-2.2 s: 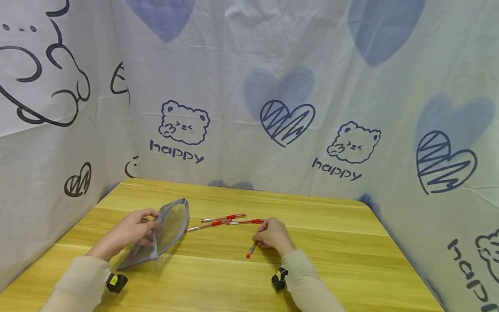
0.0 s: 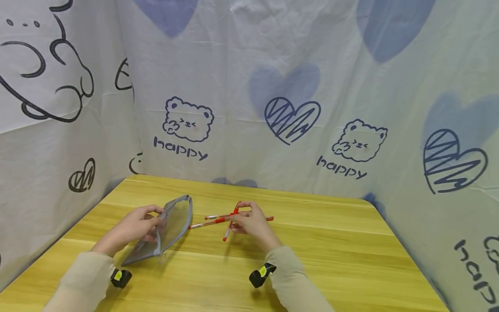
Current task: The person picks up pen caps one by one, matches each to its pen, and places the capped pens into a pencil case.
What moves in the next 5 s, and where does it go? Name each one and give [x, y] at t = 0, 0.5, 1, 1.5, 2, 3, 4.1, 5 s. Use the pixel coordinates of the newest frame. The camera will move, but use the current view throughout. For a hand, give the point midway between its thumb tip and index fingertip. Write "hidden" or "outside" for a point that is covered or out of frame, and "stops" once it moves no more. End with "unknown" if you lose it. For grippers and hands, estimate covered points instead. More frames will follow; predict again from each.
red capped pen: [232, 222] [218, 220] [195, 220] [177, 225] hidden hidden hidden hidden
right hand: [233, 208] [220, 207] [199, 207] [184, 211] [177, 216] [203, 210] [245, 207] [253, 215]

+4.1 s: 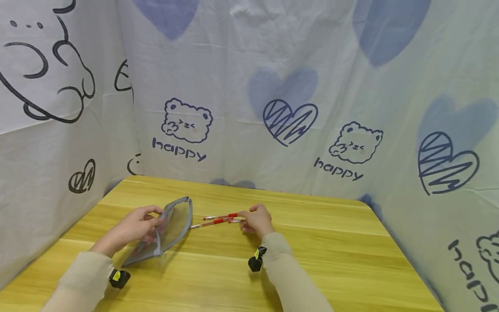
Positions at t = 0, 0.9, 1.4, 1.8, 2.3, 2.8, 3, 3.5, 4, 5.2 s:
red capped pen: [242, 221] [250, 223] [251, 225] [254, 222] [255, 216] [241, 215] [234, 215] [212, 217] [188, 219] [166, 223]
right hand: [244, 208] [251, 216] [252, 215] [251, 212] [253, 208] [242, 206] [235, 206] [214, 208] [193, 210] [170, 218]

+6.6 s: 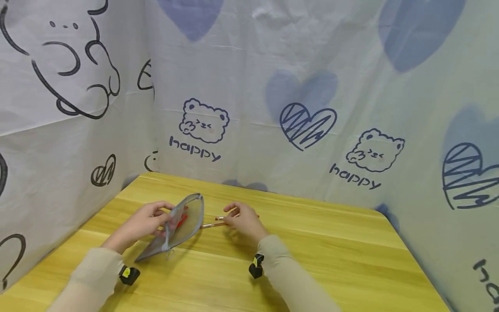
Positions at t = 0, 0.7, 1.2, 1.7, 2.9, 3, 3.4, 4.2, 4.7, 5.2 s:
red capped pen: [219, 224] [219, 224] [219, 224] [213, 225] [211, 231] [210, 231] [210, 229] [211, 227] [207, 218] [205, 221]
right hand: [224, 213] [224, 217] [223, 219] [224, 219] [224, 223] [224, 223] [226, 220] [231, 218] [222, 219] [217, 215]

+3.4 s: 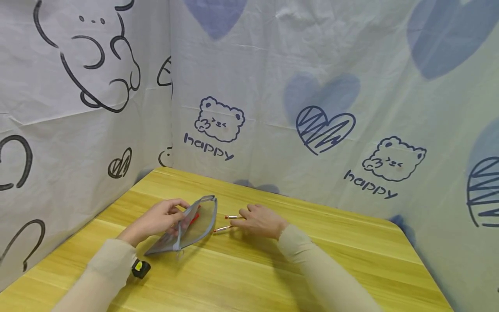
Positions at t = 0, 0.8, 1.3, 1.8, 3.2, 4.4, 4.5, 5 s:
red capped pen: [232, 227] [236, 223] [233, 215] [230, 217] [196, 223] hidden hidden hidden
right hand: [238, 220] [244, 218] [235, 218] [230, 214] [197, 215] [203, 213] [208, 211] [229, 206]

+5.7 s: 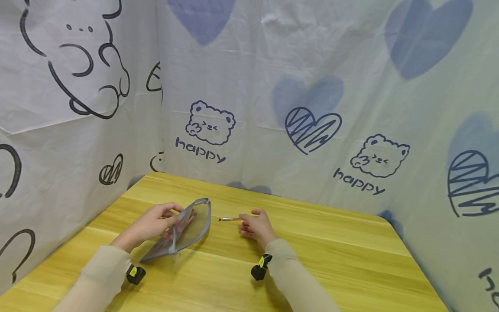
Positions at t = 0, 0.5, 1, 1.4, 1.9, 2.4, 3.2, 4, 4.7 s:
red capped pen: [238, 218] [239, 218] [238, 218] [240, 224] [240, 223] [243, 224] [245, 224] [249, 225] [236, 222]

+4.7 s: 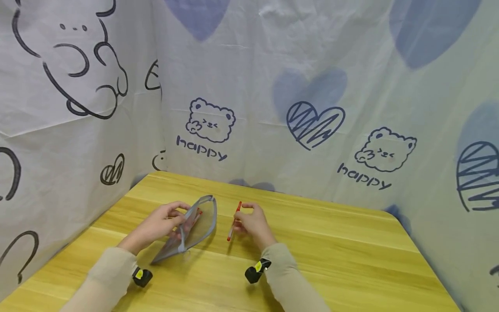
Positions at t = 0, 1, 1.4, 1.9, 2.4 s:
gray mesh pencil case: [188, 229] [189, 230] [189, 231] [193, 230] [206, 231]
red capped pen: [235, 221] [204, 220] [199, 223] hidden hidden
left hand: [191, 211] [195, 210] [196, 210] [198, 210] [207, 211]
right hand: [237, 208] [210, 207] [206, 210] [215, 212] [234, 216]

